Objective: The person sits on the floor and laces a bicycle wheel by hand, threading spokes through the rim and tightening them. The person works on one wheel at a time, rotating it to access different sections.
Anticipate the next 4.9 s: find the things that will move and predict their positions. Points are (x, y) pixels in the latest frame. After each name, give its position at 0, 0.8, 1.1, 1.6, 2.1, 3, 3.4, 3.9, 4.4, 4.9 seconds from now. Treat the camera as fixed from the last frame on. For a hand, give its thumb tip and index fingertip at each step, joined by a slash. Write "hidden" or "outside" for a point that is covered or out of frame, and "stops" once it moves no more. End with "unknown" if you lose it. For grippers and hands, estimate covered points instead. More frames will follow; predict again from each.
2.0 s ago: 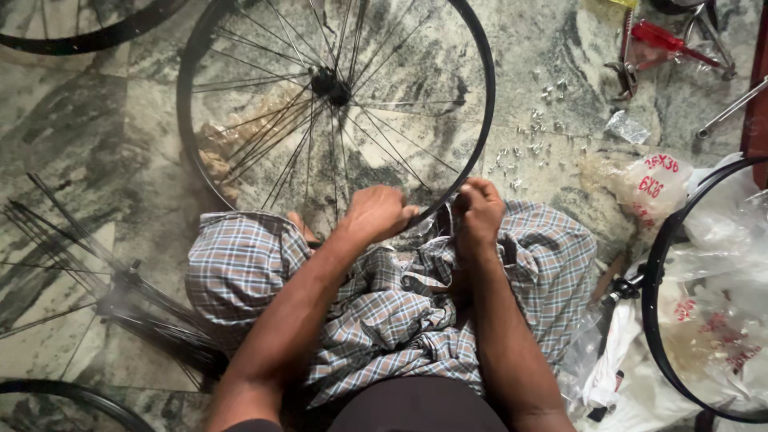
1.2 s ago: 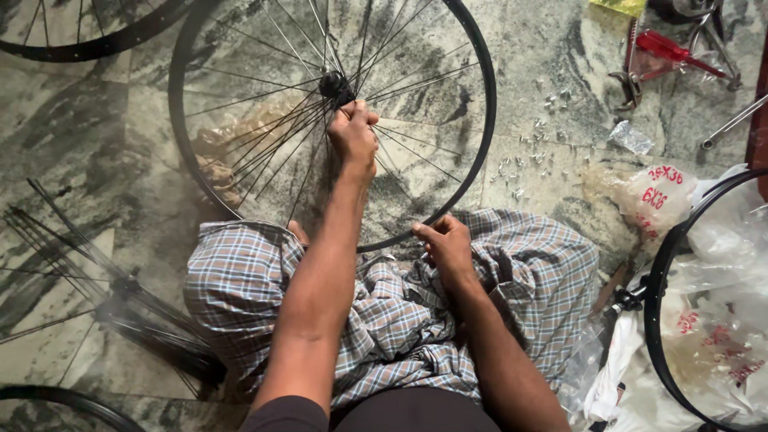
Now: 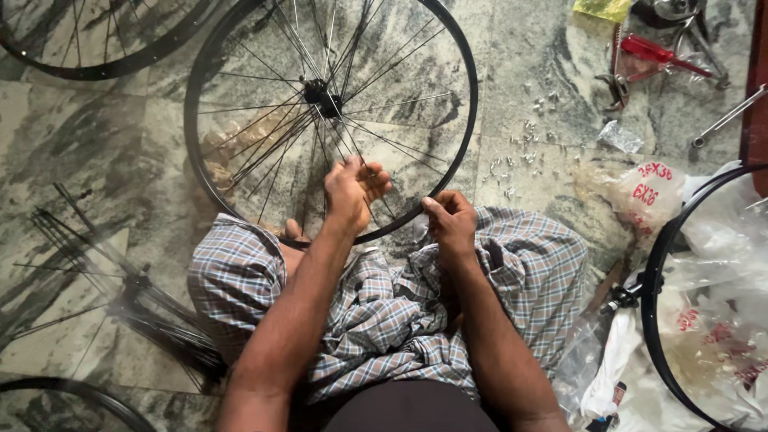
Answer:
left hand: (351, 157)/(360, 161) (396, 197)/(390, 198) (406, 190)/(397, 188) (413, 180)/(409, 189) (417, 182)/(404, 178) (412, 174)/(402, 183) (426, 194)/(421, 203) (428, 194)/(422, 200) (425, 186)/(410, 198) (413, 182)/(404, 194)
right hand: (426, 198)/(433, 203) (471, 187)/(467, 183) (485, 192)/(484, 184) (439, 215)/(437, 206) (429, 213)/(426, 213) (430, 207)/(435, 203) stops

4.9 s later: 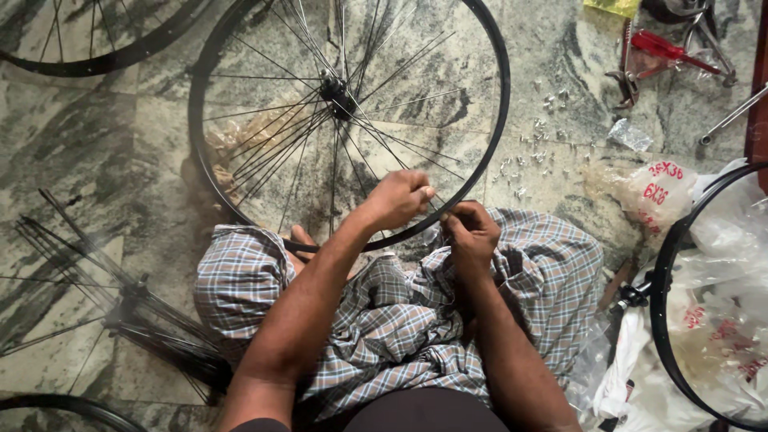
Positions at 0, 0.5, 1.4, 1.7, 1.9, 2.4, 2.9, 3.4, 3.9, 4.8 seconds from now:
black spoked bicycle wheel: (341, 97) (340, 95) (340, 97) (340, 97) (340, 96) (337, 104) (352, 103) (360, 99) stops
left hand: (430, 189)/(419, 200) (447, 201)/(442, 208) (442, 192)/(426, 209) (441, 189)/(425, 201) (445, 198)/(441, 206) (423, 219)/(413, 222) (434, 181)/(431, 189) (442, 196)/(431, 196) (437, 182)/(432, 185) (440, 193)/(432, 192)
right hand: (446, 214)/(450, 209) (447, 215)/(451, 210) (445, 215)/(448, 210) (444, 216)/(449, 210) (443, 217)/(449, 211) (482, 186)/(483, 180) (459, 201)/(473, 188) (551, 138)/(568, 120) (513, 138)/(519, 119) (550, 157)/(548, 145)

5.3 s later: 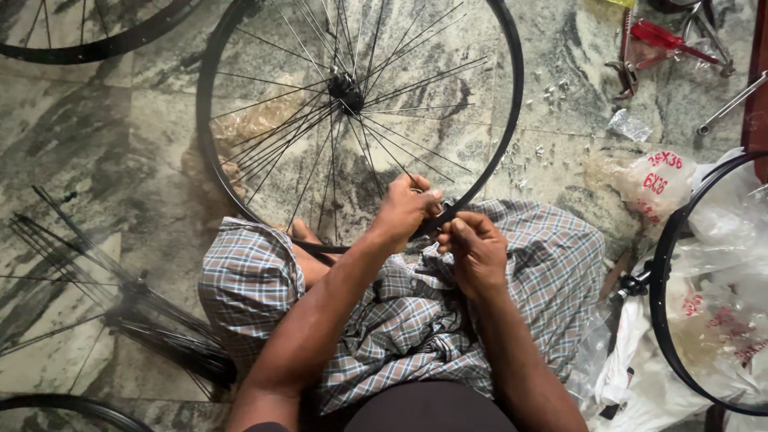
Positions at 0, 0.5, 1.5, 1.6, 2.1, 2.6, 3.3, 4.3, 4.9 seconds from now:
right hand: (461, 223)/(458, 217) (450, 224)/(453, 220) (446, 225)/(450, 225) (448, 224)/(452, 223) (440, 228)/(443, 229) (443, 223)/(445, 225) (446, 219)/(452, 224) (444, 224)/(450, 227) (438, 228)/(440, 231)

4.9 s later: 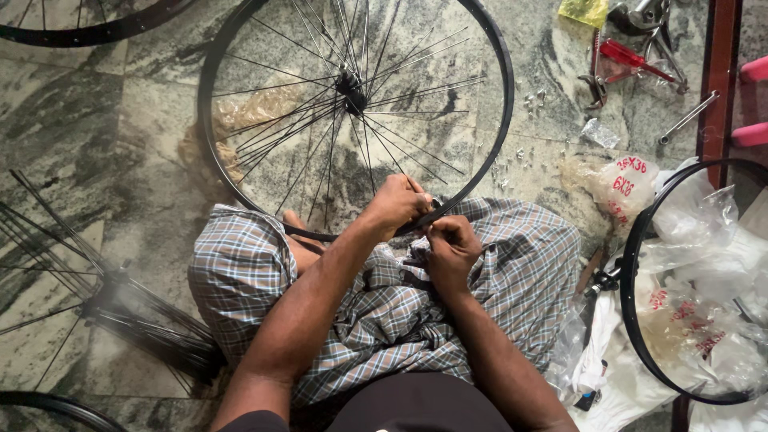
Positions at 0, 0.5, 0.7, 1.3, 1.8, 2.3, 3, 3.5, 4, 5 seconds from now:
left hand: (429, 196)/(424, 200) (431, 193)/(421, 185) (432, 192)/(421, 184) (432, 192)/(420, 190) (432, 191)/(423, 196) (434, 192)/(427, 200) (424, 178)/(412, 169) (442, 201)/(437, 205) (449, 196)/(441, 211) (444, 191)/(435, 201)
right hand: (433, 227)/(436, 229) (442, 219)/(447, 222) (431, 227)/(434, 230) (440, 218)/(446, 221) (438, 215)/(442, 217) (437, 218)/(440, 214) (445, 215)/(451, 213) (445, 215)/(453, 212) (448, 213)/(455, 209) (451, 215)/(455, 206)

